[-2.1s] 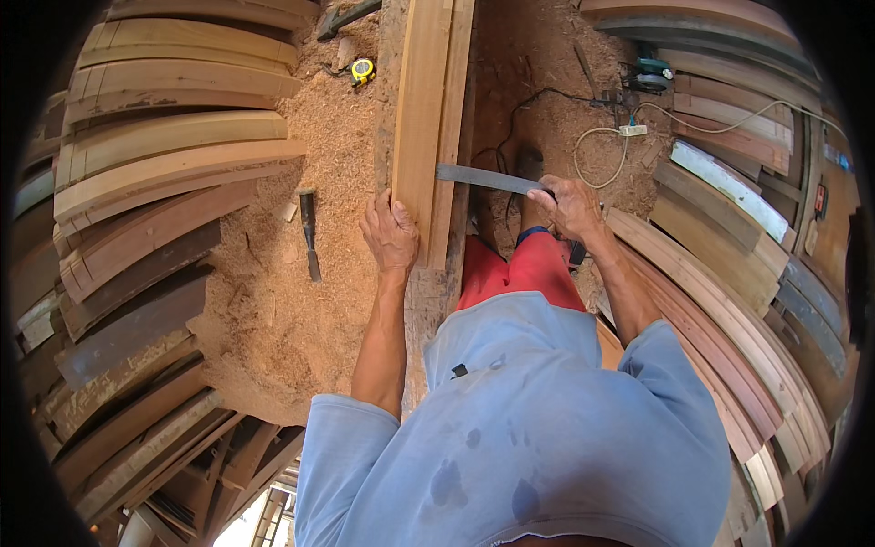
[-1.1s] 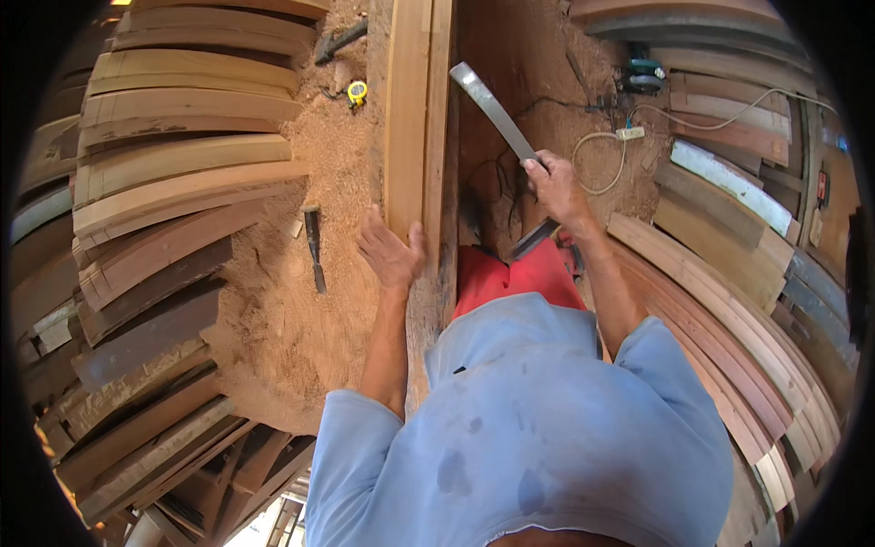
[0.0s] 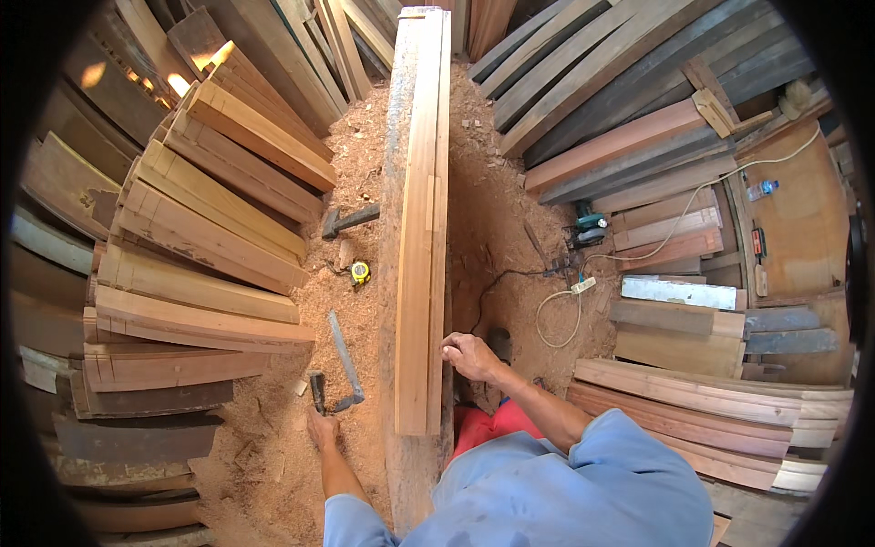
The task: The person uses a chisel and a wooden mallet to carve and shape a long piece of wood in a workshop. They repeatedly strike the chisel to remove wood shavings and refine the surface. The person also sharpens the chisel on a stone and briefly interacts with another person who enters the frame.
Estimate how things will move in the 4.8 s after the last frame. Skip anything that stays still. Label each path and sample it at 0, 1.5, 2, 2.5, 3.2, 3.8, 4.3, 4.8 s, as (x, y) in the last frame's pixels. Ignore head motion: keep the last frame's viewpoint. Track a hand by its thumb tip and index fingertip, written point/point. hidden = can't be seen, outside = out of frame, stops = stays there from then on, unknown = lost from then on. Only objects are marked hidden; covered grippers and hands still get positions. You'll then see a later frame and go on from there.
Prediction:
black-handled chisel: (319, 399) (320, 413) (322, 398) (505, 391) (543, 335) (497, 213) (465, 196) (462, 226)
long grooved wooden plank: (424, 219) (424, 219) (424, 219) (424, 219) (403, 236) (402, 249) (414, 254) (400, 284)
left hand: (330, 420)/(311, 409) (341, 405)/(318, 395) (327, 412)/(315, 401) (484, 393)/(486, 375) (426, 400)/(378, 361) (400, 379)/(364, 362) (394, 367)/(380, 357) (390, 366)/(376, 354)
right hand: (448, 349)/(445, 346) (478, 357)/(475, 351) (472, 366)/(469, 366) (470, 350)/(457, 360) (518, 326)/(515, 332) (478, 213)/(480, 217) (454, 209)/(456, 207) (452, 244)/(455, 239)

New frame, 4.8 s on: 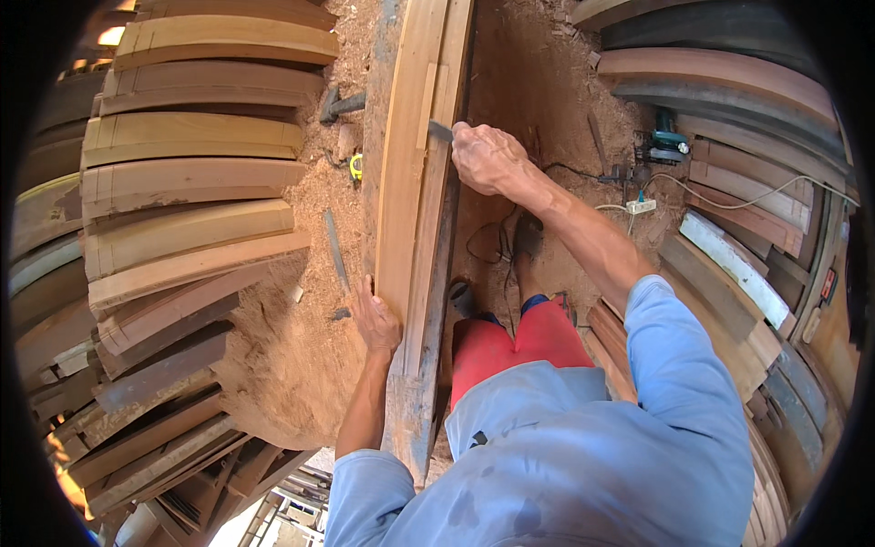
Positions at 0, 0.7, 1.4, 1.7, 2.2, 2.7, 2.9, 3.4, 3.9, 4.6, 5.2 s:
black-handled chisel: (472, 146) (469, 203) (461, 276) (459, 263) (454, 301) (446, 318) (446, 310) (443, 332) (440, 358) (446, 399) (451, 302)
long grooved wooden plank: (417, 144) (417, 144) (417, 144) (417, 144) (417, 144) (417, 144) (417, 144) (417, 144) (417, 144) (411, 202) (415, 214)
left hand: (377, 296)/(366, 276) (379, 293)/(369, 274) (384, 284)/(375, 263) (379, 282)/(370, 262) (377, 277)/(372, 258) (377, 277)/(373, 260) (377, 277)/(375, 259) (375, 277)/(375, 259) (377, 275)/(373, 257) (376, 275)/(360, 258) (381, 314)/(377, 305)
right hand: (466, 155)/(471, 149) (452, 200)/(465, 198) (443, 280)/(452, 274) (445, 263)/(455, 262) (441, 302)/(450, 297) (439, 316)/(446, 311) (437, 315)/(442, 310) (435, 335)/(441, 329) (435, 359)/(438, 353) (432, 403)/(435, 398) (438, 304)/(443, 299)

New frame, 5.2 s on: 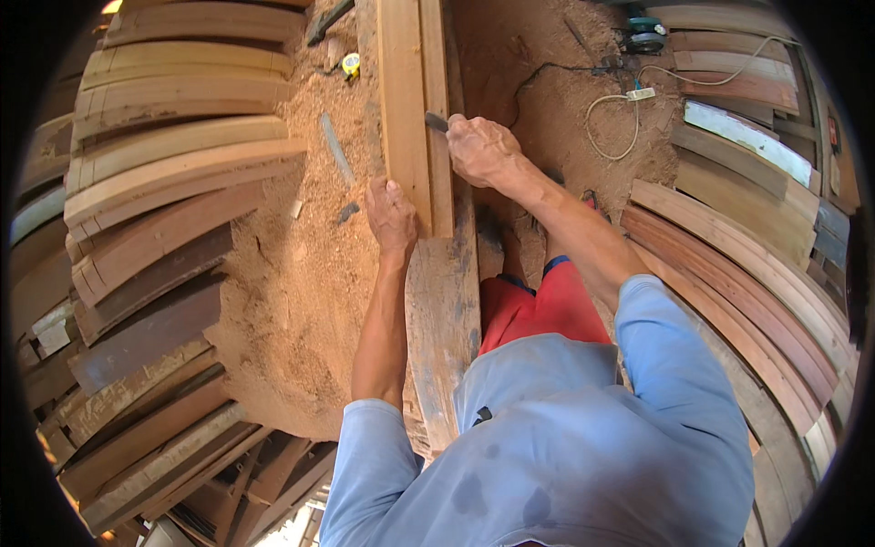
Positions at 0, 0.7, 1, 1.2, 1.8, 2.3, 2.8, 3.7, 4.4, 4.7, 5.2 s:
black-handled chisel: (472, 141) (494, 237) (483, 220) (502, 286) (495, 188) (502, 196) (468, 193) (479, 189) (325, 156) (379, 171) (389, 171)
long grooved wooden plank: (413, 82) (410, 97) (410, 97) (410, 97) (408, 54) (423, 85) (382, 93) (368, 16) (265, 109) stops
left hand: (392, 184)/(387, 180) (380, 189)/(381, 190) (381, 189)/(382, 188) (381, 186)/(375, 183) (448, 206)/(384, 164) (459, 225)/(399, 175) (430, 254)/(408, 209) (433, 241)/(402, 199) (312, 138)/(306, 122) (381, 154)/(375, 150) (394, 156)/(380, 135)
right hand: (457, 145)/(461, 141) (459, 232)/(467, 228) (460, 219)/(467, 217) (471, 290)/(478, 289) (448, 156)/(464, 166) (448, 174)/(472, 181) (412, 180)/(429, 180) (425, 167)/(442, 157) (364, 218)/(348, 199) (399, 233)/(379, 212) (401, 226)/(382, 209)

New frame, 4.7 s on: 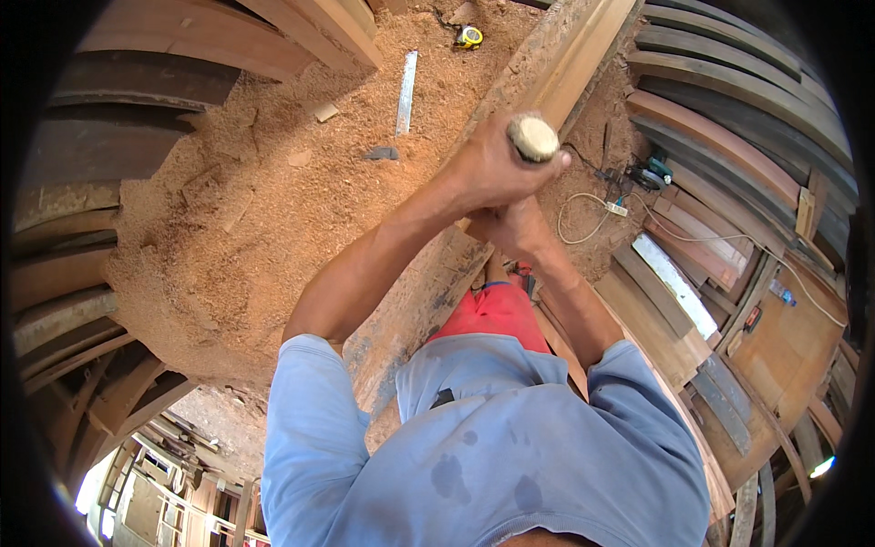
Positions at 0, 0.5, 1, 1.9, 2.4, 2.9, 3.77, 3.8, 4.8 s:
black-handled chisel: (520, 161) (530, 170) (536, 146) (556, 94) (601, 92) (587, 209) (553, 177) (550, 180) (559, 217)
long grooved wooden plank: (574, 66) (574, 66) (574, 66) (574, 66) (574, 66) (574, 66) (620, 66) (621, 66) (596, 77)
left hand: (570, 166)/(544, 150) (575, 176)/(560, 146) (578, 146)/(558, 113) (601, 83)/(587, 61) (638, 107)/(635, 76) (532, 249)/(550, 197) (525, 239)/(509, 172) (523, 243)/(506, 176) (495, 262)/(501, 209)
right hand: (470, 213)/(465, 184) (479, 209)/(479, 185) (493, 190)/(490, 172) (515, 130)/(524, 108) (549, 102)/(557, 81) (599, 179)/(581, 168) (530, 175)/(551, 179) (529, 178)/(549, 182) (553, 199)/(545, 206)

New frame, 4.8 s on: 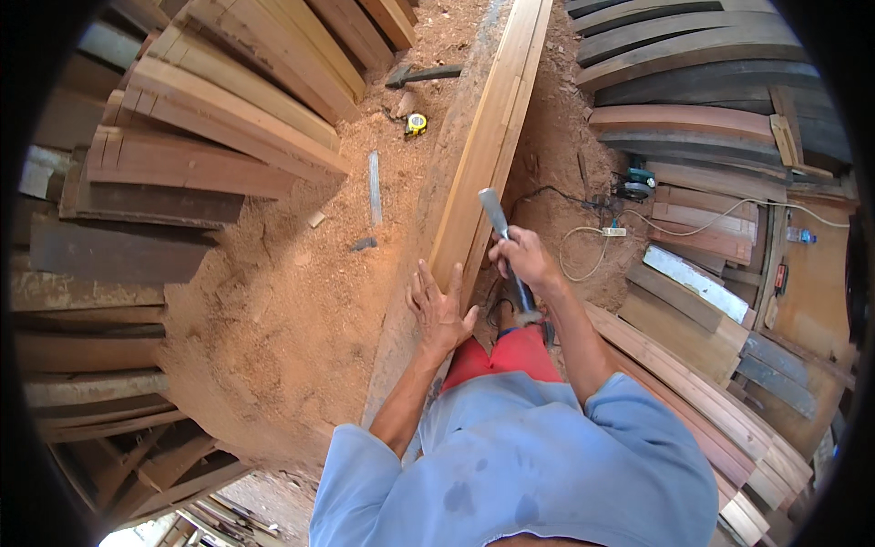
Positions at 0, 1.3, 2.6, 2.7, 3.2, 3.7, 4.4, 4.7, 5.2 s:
black-handled chisel: (510, 256) (438, 356) (404, 318) (403, 317) (392, 292) (395, 288) (388, 356) (392, 364) outside
dark wooden mallet: (420, 75) (427, 80) (575, 235) (547, 264) (549, 336) (495, 388) (472, 451) (450, 489) outside
left hand: (473, 311)/(460, 265) (456, 322)/(420, 321) (435, 316)/(417, 303) (431, 318)/(413, 306) (418, 298)/(399, 286) (421, 294)/(404, 280) (417, 365)/(422, 347) (417, 381)/(423, 358) unknown
right hand: (499, 241)/(495, 250) (470, 84)/(462, 79) (554, 209)/(551, 220) (523, 239)/(521, 250) (516, 313)/(516, 321) (469, 381)/(471, 372) (459, 428)/(470, 420) (439, 461)/(445, 449) outside/(512, 546)

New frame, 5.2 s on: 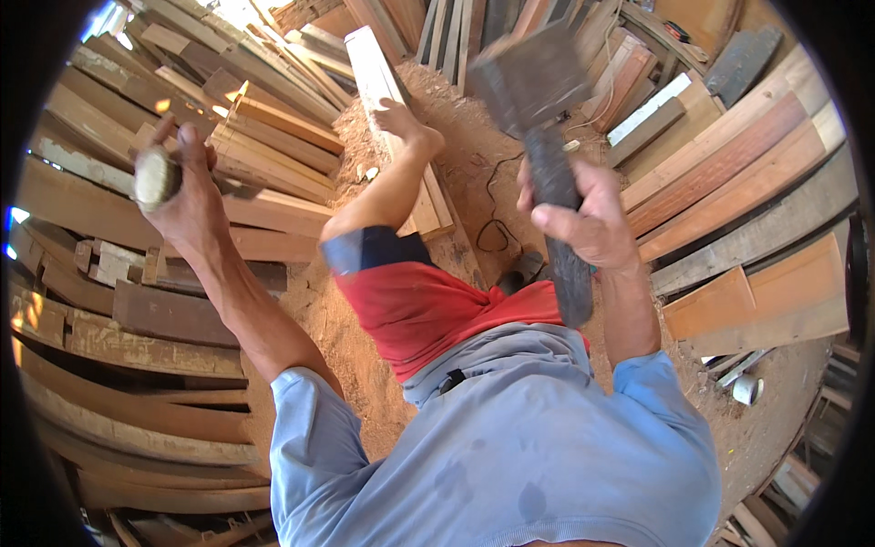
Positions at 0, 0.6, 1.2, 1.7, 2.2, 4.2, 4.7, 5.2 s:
black-handled chisel: (185, 181) (405, 170) (404, 181) (414, 178) (410, 180) (413, 182) (413, 185) (396, 185)
dark wooden mallet: (550, 157) (514, 96) (486, 76) (478, 72) (463, 70) (431, 127) (409, 122) (435, 76)
left hand: (193, 125)/(175, 118) (417, 160)/(405, 150) (414, 157)/(407, 164) (425, 157)/(416, 164) (418, 157)/(412, 163) (423, 160)/(416, 168) (428, 173)/(422, 177) (405, 162)/(401, 163)
right hand: (540, 206)/(528, 179) (485, 117)/(493, 105) (471, 80)/(476, 75) (466, 81)/(462, 75) (454, 68)/(452, 63) (435, 136)/(446, 125) (433, 137)/(441, 126) (408, 92)/(424, 94)

